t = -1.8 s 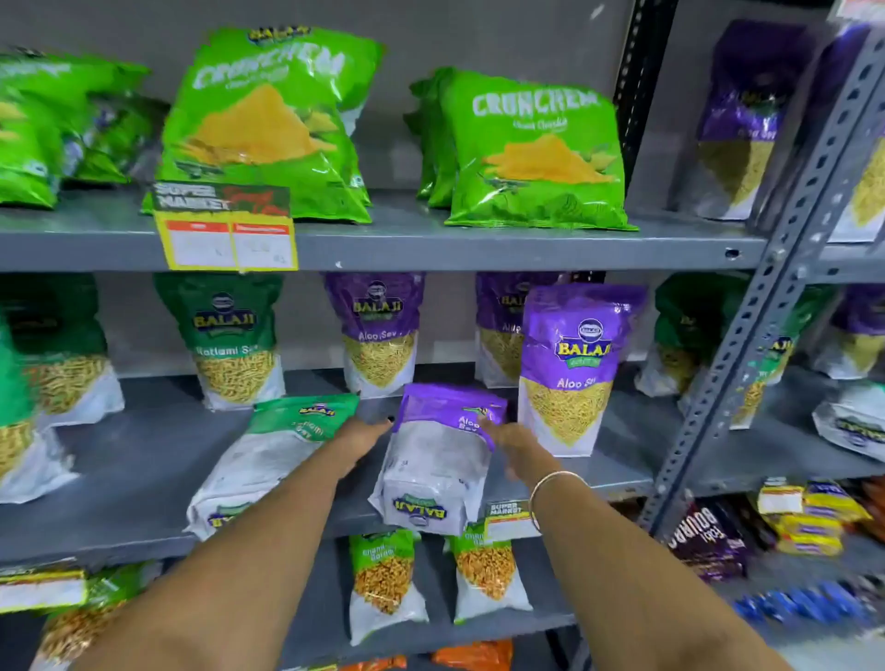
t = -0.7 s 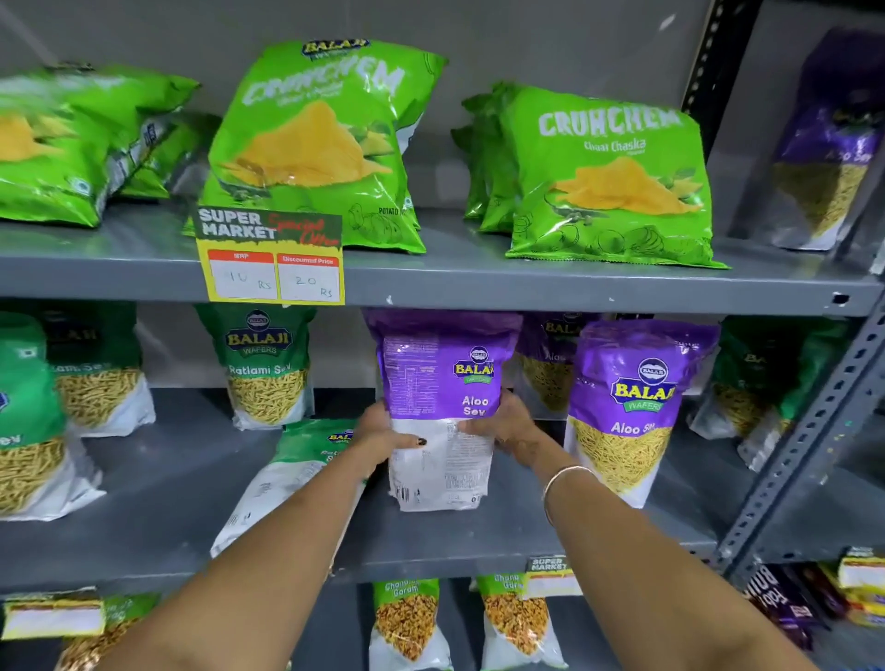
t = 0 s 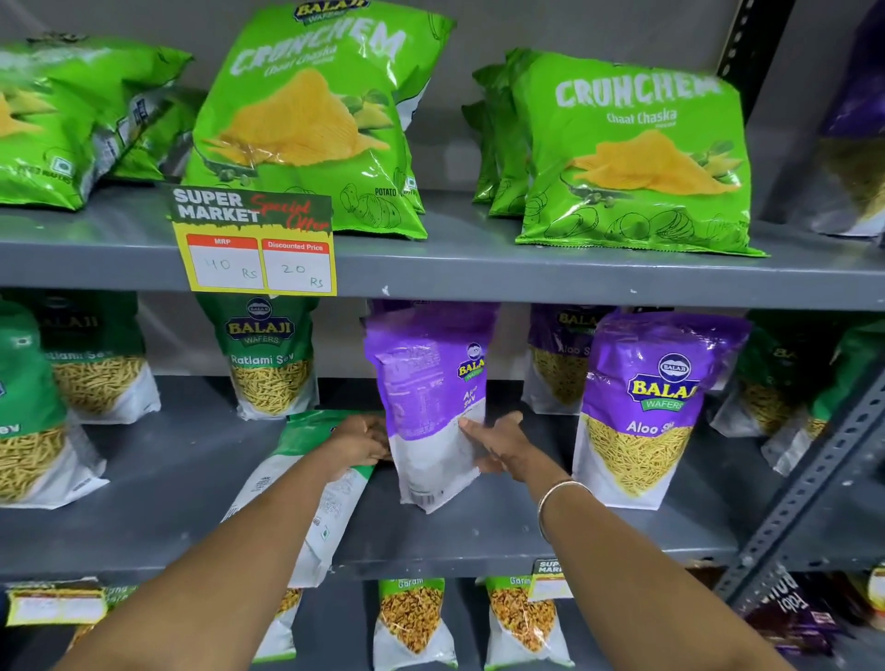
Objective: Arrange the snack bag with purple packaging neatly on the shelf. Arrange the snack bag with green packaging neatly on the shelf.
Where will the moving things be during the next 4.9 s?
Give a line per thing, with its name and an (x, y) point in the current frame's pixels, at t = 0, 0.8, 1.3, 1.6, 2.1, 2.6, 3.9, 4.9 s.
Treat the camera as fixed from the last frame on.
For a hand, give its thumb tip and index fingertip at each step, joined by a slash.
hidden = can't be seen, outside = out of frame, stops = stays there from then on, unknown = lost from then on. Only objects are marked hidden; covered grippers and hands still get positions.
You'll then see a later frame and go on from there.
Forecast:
purple Aloo Sev bag: (433, 404) (443, 402) (445, 397) (455, 397) stops
green Ratlami Sev bag: (301, 477) (301, 477) (301, 477) (301, 477) (259, 502) (249, 478) (221, 402) (231, 395)
left hand: (380, 460)/(391, 434) (412, 460)/(395, 414) (431, 459)/(403, 428) (377, 438)/(363, 425) (264, 474)/(255, 497) (252, 499)/(245, 497) (213, 456)/(215, 405) (213, 447)/(215, 422)
right hand: (457, 422)/(485, 424) (472, 465)/(465, 431) (466, 452)/(459, 416) (487, 479)/(502, 471) (316, 487)/(324, 511) (280, 504)/(325, 492) (198, 486)/(268, 433) (252, 462)/(283, 415)

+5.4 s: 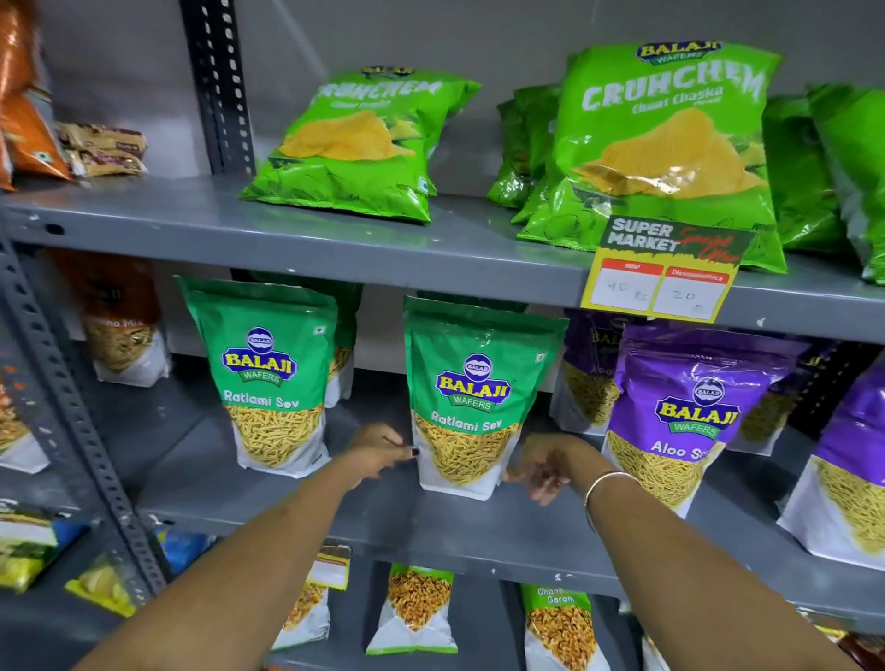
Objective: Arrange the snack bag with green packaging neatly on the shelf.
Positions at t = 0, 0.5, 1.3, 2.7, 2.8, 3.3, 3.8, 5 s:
green Ratlami Sev bag: (472, 397) (472, 397) (472, 397) (472, 397) (472, 397) (466, 399) (465, 430) (465, 432)
green Ratlami Sev bag: (267, 375) (267, 375) (241, 399) (226, 408) stops
left hand: (415, 450)/(404, 446) (234, 453)/(217, 418) (229, 476)/(227, 427) (341, 509)/(345, 441) (395, 473)/(381, 406) (439, 473)/(421, 439) (441, 507)/(415, 464) (441, 507)/(413, 465)
right hand: (505, 487)/(516, 483) (293, 452)/(341, 423) (255, 483)/(299, 443) (428, 485)/(490, 492) (464, 475)/(534, 468) (471, 474)/(476, 434) (464, 510)/(476, 465) (466, 511)/(484, 467)

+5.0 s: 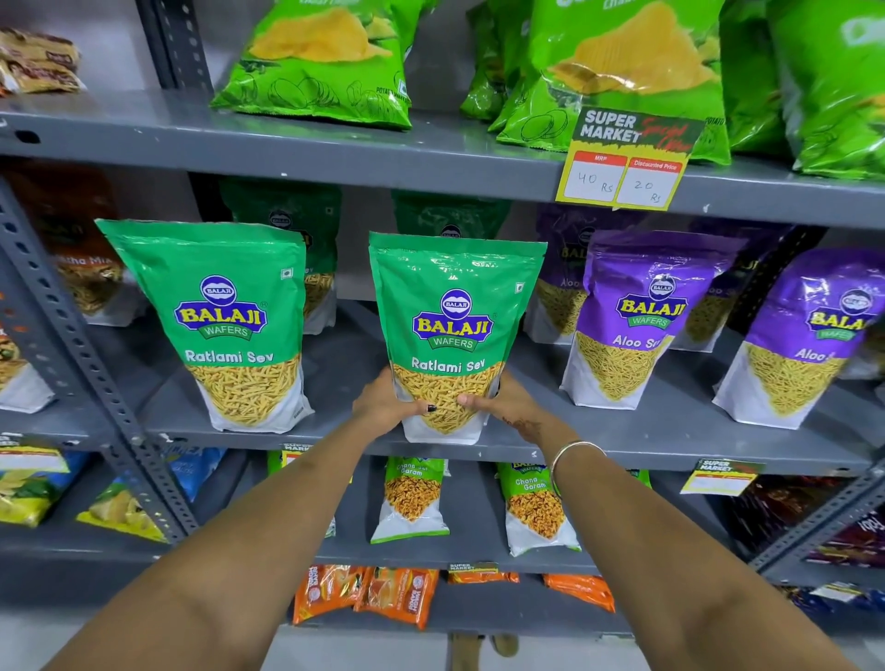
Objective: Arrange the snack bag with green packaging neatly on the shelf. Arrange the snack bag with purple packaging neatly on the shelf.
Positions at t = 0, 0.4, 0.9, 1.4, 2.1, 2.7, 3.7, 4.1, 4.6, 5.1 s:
purple Aloo Sev bag: (639, 321) (639, 321) (627, 322) (640, 342) (642, 350) (647, 351) stops
purple Aloo Sev bag: (802, 339) (802, 339) (802, 339) (802, 339) (802, 339) (802, 339) (782, 338) (798, 353) (815, 364) (812, 361)
left hand: (433, 404)/(404, 374) (463, 399)/(437, 347) (620, 388)/(576, 357) (632, 414)/(579, 395) (622, 419)/(581, 396) (619, 421)/(577, 392) (774, 399)/(729, 368) (796, 421)/(755, 399) (810, 428)/(773, 410) (811, 423)/(764, 405)
right hand: (455, 403)/(468, 369) (538, 410)/(553, 414) (638, 382)/(635, 355) (655, 408)/(648, 379) (653, 416)/(647, 388) (654, 416)/(646, 392) (809, 402)/(800, 377) (826, 422)/(810, 392) (846, 431)/(829, 397) (842, 427)/(826, 396)

